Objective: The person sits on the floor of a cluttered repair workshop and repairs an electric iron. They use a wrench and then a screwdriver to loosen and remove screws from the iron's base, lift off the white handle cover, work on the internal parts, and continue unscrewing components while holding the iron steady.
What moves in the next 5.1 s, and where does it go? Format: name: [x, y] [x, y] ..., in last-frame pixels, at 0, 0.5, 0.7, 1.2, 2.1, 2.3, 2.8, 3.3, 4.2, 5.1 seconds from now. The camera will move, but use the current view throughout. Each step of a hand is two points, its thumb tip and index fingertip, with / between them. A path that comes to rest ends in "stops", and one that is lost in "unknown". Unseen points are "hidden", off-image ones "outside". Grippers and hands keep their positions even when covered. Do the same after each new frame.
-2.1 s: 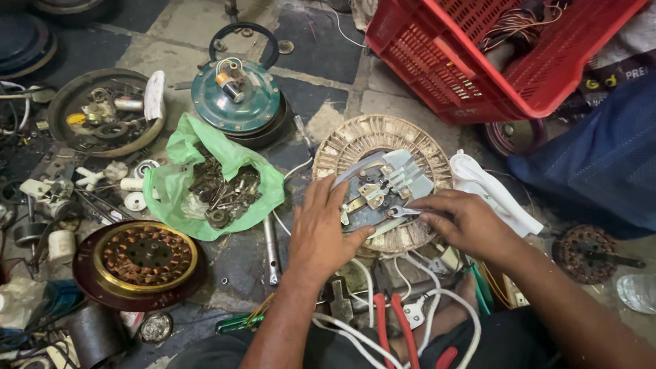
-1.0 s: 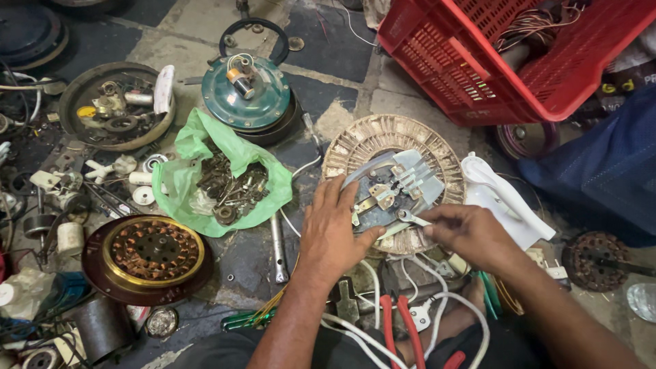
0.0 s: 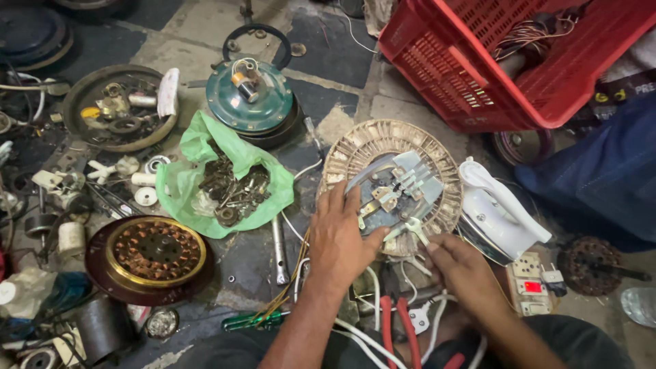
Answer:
iron soleplate with exposed thermostat: [391, 197] [391, 196] [390, 196] [390, 197] [378, 196] [376, 194] [375, 196] [374, 201] [379, 204] [391, 234]
white iron handle with chrome cover: [497, 212] [497, 212] [497, 212] [497, 212] [497, 212] [497, 212] [497, 212] [475, 209] [515, 182] [393, 189]
left hand: [384, 233]/[354, 187] [383, 234]/[353, 186] [383, 233]/[352, 185] [382, 232]/[353, 185] [317, 199]/[313, 197] [319, 203]/[313, 203] [312, 206]/[310, 205] [306, 206]/[304, 200] [310, 203]/[309, 197] [366, 218]/[330, 175]
right hand: [430, 249]/[423, 253] [429, 235]/[424, 235] [425, 232]/[421, 243] [426, 232]/[422, 235] [414, 346]/[411, 334] [407, 355]/[403, 337] [413, 336]/[407, 306] [489, 224]/[500, 203] [557, 195]/[572, 196] [432, 168]/[437, 145]

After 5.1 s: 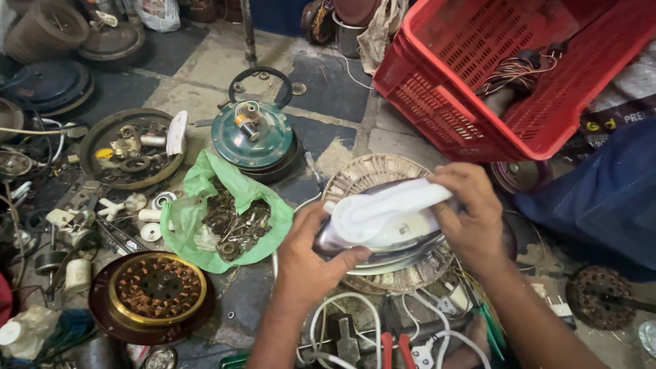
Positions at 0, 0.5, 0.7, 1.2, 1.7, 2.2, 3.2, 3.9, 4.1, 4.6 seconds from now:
iron soleplate with exposed thermostat: [387, 268] [397, 265] [397, 264] [395, 265] [393, 268] [394, 267] [402, 263] stops
white iron handle with chrome cover: [387, 222] [390, 224] [375, 226] [377, 222] [377, 232] [382, 228] [393, 223] [394, 221] [393, 223] [437, 230]
left hand: [365, 251]/[329, 208] [365, 252]/[335, 213] [354, 253]/[329, 220] [349, 248]/[326, 210] [346, 262]/[327, 226] [352, 260]/[332, 222] [368, 258]/[344, 216] [376, 251]/[349, 216] [373, 253]/[348, 218] [417, 276]/[392, 223]
right hand: [429, 199]/[432, 177] [455, 225]/[469, 188] [431, 233]/[430, 210] [413, 238]/[418, 210] [416, 243]/[422, 215] [424, 244]/[429, 215] [423, 231]/[436, 191] [426, 209]/[429, 185] [427, 212]/[430, 187] [459, 212]/[462, 190]

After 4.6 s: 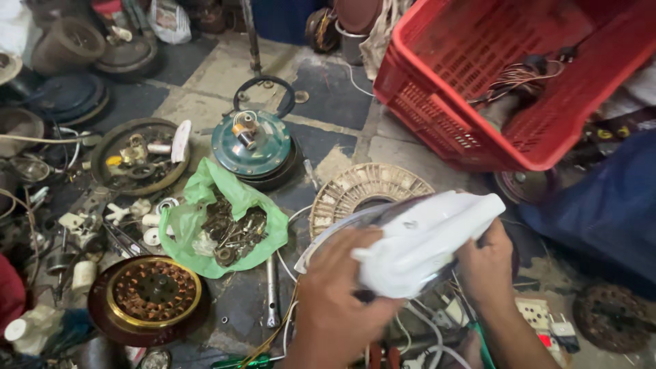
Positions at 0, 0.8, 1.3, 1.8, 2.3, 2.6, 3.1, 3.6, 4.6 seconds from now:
iron soleplate with exposed thermostat: [333, 234] [333, 234] [333, 234] [333, 234] [333, 234] [353, 232] [346, 245] [353, 248] [362, 252]
white iron handle with chrome cover: [425, 243] [460, 273] [433, 271] [430, 291] [415, 298] [500, 273] [515, 275] [522, 260] [503, 245]
left hand: [404, 289]/[379, 234] outside/[482, 327] outside/[408, 336] [420, 342]/[372, 290] [386, 340]/[345, 293] [280, 258]/[279, 248] [288, 203]/[283, 197] [291, 201]/[287, 198] [316, 217]/[295, 221]
right hand: [457, 223]/[462, 200] [478, 265]/[464, 251] [480, 257]/[473, 247] [458, 267]/[466, 250] [448, 273]/[469, 257] [560, 271]/[575, 259] [565, 267]/[585, 260] [580, 261]/[588, 246] [556, 250]/[559, 241]

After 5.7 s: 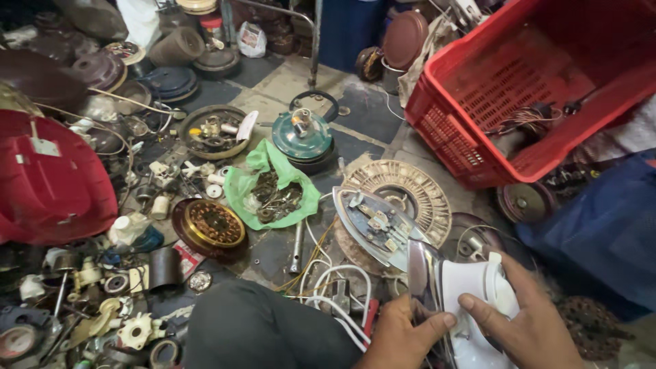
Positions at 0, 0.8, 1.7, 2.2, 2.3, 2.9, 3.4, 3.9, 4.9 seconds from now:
iron soleplate with exposed thermostat: [377, 225] [377, 225] [377, 225] [375, 224] [371, 221] [359, 218] [310, 194] stops
white iron handle with chrome cover: [466, 304] [435, 303] [384, 295] [385, 293] [386, 292] [390, 290] [390, 278] [463, 245] [424, 251]
left hand: [448, 320]/[443, 311] [412, 284]/[412, 273] [334, 263]/[357, 261] [334, 260]/[355, 257] [336, 261]/[359, 260] [338, 259]/[360, 256] [340, 260]/[361, 257] [372, 240]/[369, 233] [384, 219]/[378, 207]
right hand: [467, 303]/[488, 258] [421, 272]/[418, 247] [396, 188]/[397, 172] [383, 190]/[400, 200] [379, 200]/[387, 194] [374, 187]/[387, 189] [369, 255]/[370, 199] [486, 247]/[492, 227] [438, 251]/[446, 223]

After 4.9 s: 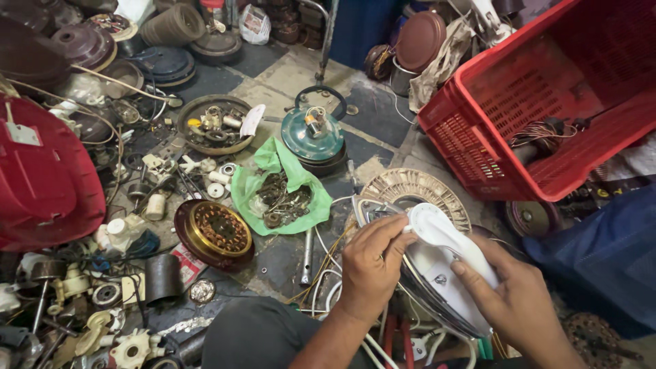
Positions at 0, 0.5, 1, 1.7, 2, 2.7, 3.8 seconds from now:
iron soleplate with exposed thermostat: [375, 212] [375, 212] [375, 212] [391, 245] [411, 245] [396, 254] [359, 263]
white iron handle with chrome cover: [449, 269] [452, 231] [424, 222] [314, 179] [340, 202] [384, 217] [347, 219]
left hand: [411, 234]/[404, 221] [405, 216]/[391, 162] [408, 216]/[402, 177] [285, 179]/[286, 168] [305, 190]/[299, 178] [374, 202]/[358, 183] [329, 201]/[318, 172]
right hand: [459, 268]/[466, 239] [472, 226]/[484, 200] [427, 217]/[436, 190] [416, 296]/[413, 296] [435, 271]/[433, 273] [453, 259]/[439, 240] [387, 262]/[395, 241]

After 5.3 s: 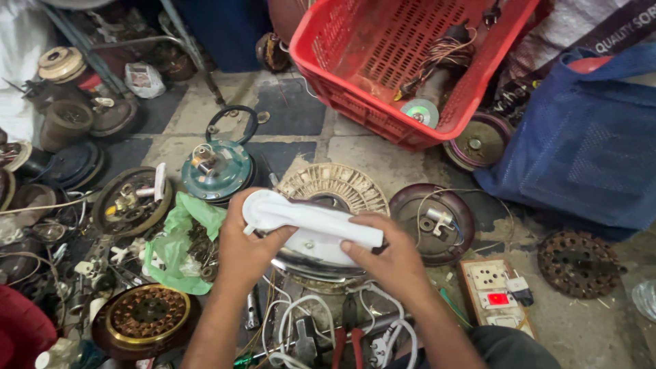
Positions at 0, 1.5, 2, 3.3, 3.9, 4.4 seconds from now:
iron soleplate with exposed thermostat: [318, 279] [322, 245] [328, 243] [359, 220] [357, 220] [369, 220]
white iron handle with chrome cover: [313, 236] [478, 150] [489, 170] [500, 179] [514, 179] [517, 176]
left hand: [296, 227]/[268, 191] [262, 256]/[271, 250] [285, 243]/[288, 235] [363, 220]/[315, 185] [362, 218]/[316, 184] [373, 222]/[323, 186]
right hand: [345, 247]/[350, 221] [484, 194]/[455, 184] [479, 207]/[462, 194] [485, 198]/[469, 186] [497, 203]/[479, 183] [501, 190]/[470, 181]

